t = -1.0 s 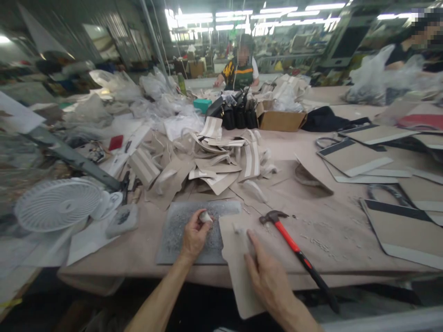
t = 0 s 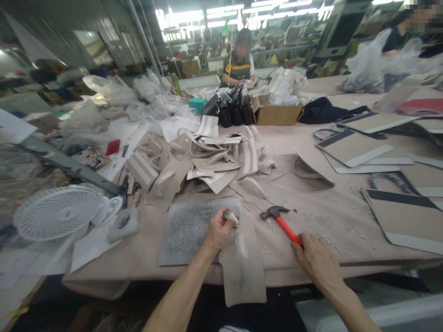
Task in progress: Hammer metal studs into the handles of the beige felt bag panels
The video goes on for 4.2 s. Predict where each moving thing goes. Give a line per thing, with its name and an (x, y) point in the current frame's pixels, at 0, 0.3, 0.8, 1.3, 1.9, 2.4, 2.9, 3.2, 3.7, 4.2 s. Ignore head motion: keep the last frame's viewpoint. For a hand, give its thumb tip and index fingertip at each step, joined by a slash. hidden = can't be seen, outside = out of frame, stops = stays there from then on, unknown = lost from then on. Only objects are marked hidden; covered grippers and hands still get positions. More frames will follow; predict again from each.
claw hammer with red and black handle: (296, 240) (289, 254) (275, 236) (286, 240) (294, 242) (294, 242) (294, 242) (291, 240) (280, 233) (270, 240)
metal stud punch wrapped in white tape: (230, 218) (233, 218) (236, 224) (237, 224) (234, 221) (220, 206) (230, 215) (231, 216) (235, 220) (235, 223)
left hand: (236, 220)/(232, 212) (238, 222)/(235, 215) (238, 227)/(242, 224) (239, 228)/(242, 226) (241, 225)/(238, 219) (228, 210)/(223, 203) (235, 218)/(233, 212) (236, 220)/(235, 215) (236, 226)/(240, 221) (237, 227)/(240, 223)
right hand: (295, 241)/(300, 243) (281, 242)/(285, 247) (273, 235)/(280, 244) (278, 243)/(284, 250) (253, 263)/(238, 253) (240, 248)/(242, 235) (261, 237)/(264, 229) (287, 239)/(291, 242) (273, 235)/(276, 243) (275, 235)/(276, 240)

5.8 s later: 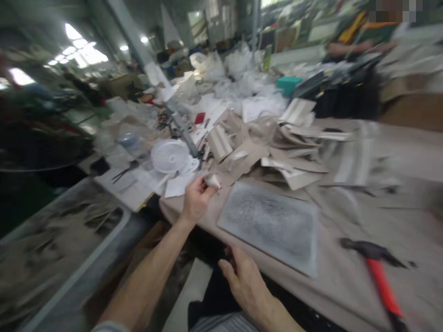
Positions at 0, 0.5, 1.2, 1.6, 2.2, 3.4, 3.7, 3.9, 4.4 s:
claw hammer with red and black handle: (388, 297) (388, 297) (388, 297) (388, 297) (388, 297) (404, 296) outside (386, 289) (388, 284)
metal stud punch wrapped in white tape: (213, 182) (276, 215) (275, 211) (273, 210) (304, 227) (306, 236) stops
beige felt bag panel with handle: (346, 205) (346, 205) (351, 215) (329, 279) (298, 270) (301, 278) stops
left hand: (217, 187)/(212, 181) (283, 219)/(279, 212) (281, 216)/(278, 210) (280, 214)/(275, 208) (311, 232)/(307, 223) (305, 241)/(312, 239) (305, 242)/(313, 240) (303, 242)/(312, 239) (307, 243)/(312, 241)
right hand: (223, 262)/(223, 244) (382, 223)/(387, 215) (340, 227)/(346, 205) (326, 254)/(330, 234) (298, 262)/(302, 248) (384, 285)/(380, 295) outside (398, 291)/(395, 305) (367, 275)/(370, 268)

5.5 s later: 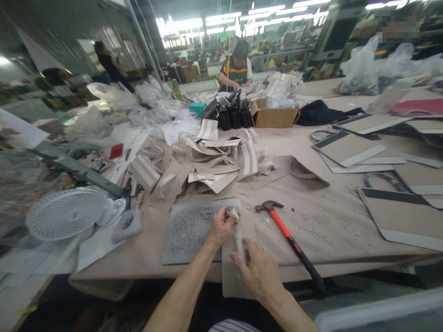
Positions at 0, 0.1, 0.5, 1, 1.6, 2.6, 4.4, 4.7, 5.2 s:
claw hammer with red and black handle: (288, 236) (288, 236) (286, 236) (282, 232) (279, 238) (284, 232) stops
metal stud punch wrapped in white tape: (232, 214) (232, 213) (234, 214) (238, 218) (238, 221) (176, 220) hidden (211, 213) (226, 211)
beige felt bag panel with handle: (240, 255) (242, 256) (242, 256) (242, 256) (242, 256) (243, 240) hidden hidden hidden
beige felt bag panel with handle: (307, 172) (307, 172) (307, 172) (307, 172) (307, 172) (307, 172) (315, 169) (271, 199) (236, 255)
left hand: (238, 216)/(236, 211) (238, 216)/(235, 211) (238, 218)/(238, 214) (238, 223)/(242, 220) (239, 224)/(243, 220) (184, 220)/(180, 216) unknown
right hand: (238, 250)/(243, 240) (251, 241)/(255, 233) (287, 240)/(287, 243) (276, 235)/(281, 244) (277, 241)/(279, 248) (257, 223)/(253, 221) (312, 173)/(315, 173) (283, 213)/(279, 220) (248, 281)/(244, 284)

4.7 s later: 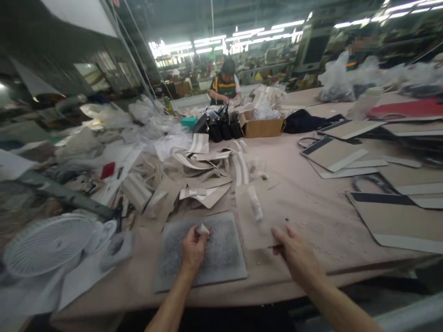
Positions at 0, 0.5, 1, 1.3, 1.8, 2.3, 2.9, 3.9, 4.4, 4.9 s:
claw hammer with red and black handle: (278, 245) (278, 245) (278, 243) (274, 243) (270, 246) (257, 251) (268, 247) stops
metal stud punch wrapped in white tape: (202, 231) (216, 227) (216, 230) (217, 230) (217, 230) (221, 233) (223, 234) (209, 222) (219, 229) (222, 230)
beige felt bag panel with handle: (258, 214) (229, 276) (227, 275) (227, 275) (227, 275) (227, 275) (227, 275) (231, 274) stops
left hand: (206, 230)/(204, 227) (222, 230)/(219, 225) (221, 232)/(220, 227) (221, 233)/(222, 228) (221, 234)/(221, 228) (222, 238)/(225, 234) (223, 240)/(226, 233) (214, 224)/(209, 215) (224, 232)/(222, 226) (224, 236)/(227, 231)
right hand: (272, 226)/(269, 233) (243, 304)/(240, 307) (282, 255)/(287, 252) (276, 257)/(280, 260) (263, 243)/(265, 248) (257, 251)/(265, 258) (265, 253)/(273, 259) (226, 258)/(230, 247) (255, 246)/(259, 240) (265, 249)/(268, 256)

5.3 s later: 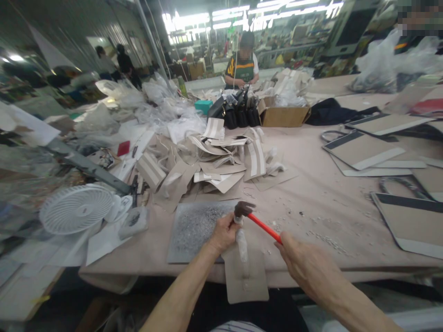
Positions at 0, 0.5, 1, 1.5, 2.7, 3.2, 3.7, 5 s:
claw hammer with red and black handle: (279, 239) (283, 242) (285, 232) stops
metal stud punch wrapped in white tape: (238, 219) (239, 221) (238, 220) (182, 216) (63, 292) (205, 219) (206, 216) (237, 220)
beige felt bag panel with handle: (245, 256) (245, 256) (245, 256) (236, 248) hidden hidden hidden hidden
beige felt bag panel with handle: (255, 153) (255, 153) (255, 153) (255, 153) (255, 153) (255, 153) (254, 160) (246, 267)
left hand: (239, 224)/(242, 221) (239, 225)/(243, 220) (241, 225)/(242, 220) (189, 218)/(187, 215) (75, 287)/(75, 280) (210, 219)/(209, 214) (210, 219)/(208, 215) (242, 225)/(241, 220)
right hand: (282, 238)/(288, 247) (283, 245)/(288, 254) (264, 248)/(257, 234) (253, 238)/(244, 232) (143, 331)/(139, 315) (257, 183)/(256, 186) (253, 162)/(258, 159) (271, 263)/(266, 254)

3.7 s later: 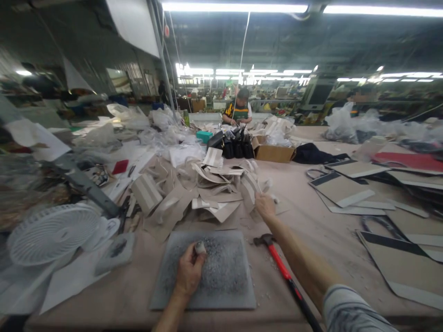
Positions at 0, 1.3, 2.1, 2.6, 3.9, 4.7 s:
claw hammer with red and black handle: (284, 271) (284, 271) (295, 280) (314, 290) (299, 286) (297, 284)
metal stud punch wrapped in white tape: (200, 249) (234, 255) (237, 264) (237, 266) (232, 247) (235, 251)
beige felt bag panel with handle: (249, 191) (242, 317) (242, 317) (242, 317) (241, 299) (245, 305)
left hand: (205, 252)/(202, 247) (239, 261)/(238, 254) (238, 269)/(242, 265) (238, 269)/(242, 265) (240, 252)/(236, 245) (240, 256)/(240, 251)
right hand: (249, 194)/(254, 190) (271, 309)/(265, 297) (285, 287)/(291, 302) (306, 295)/(305, 305) (234, 296)/(239, 276) (294, 286)/(294, 283)

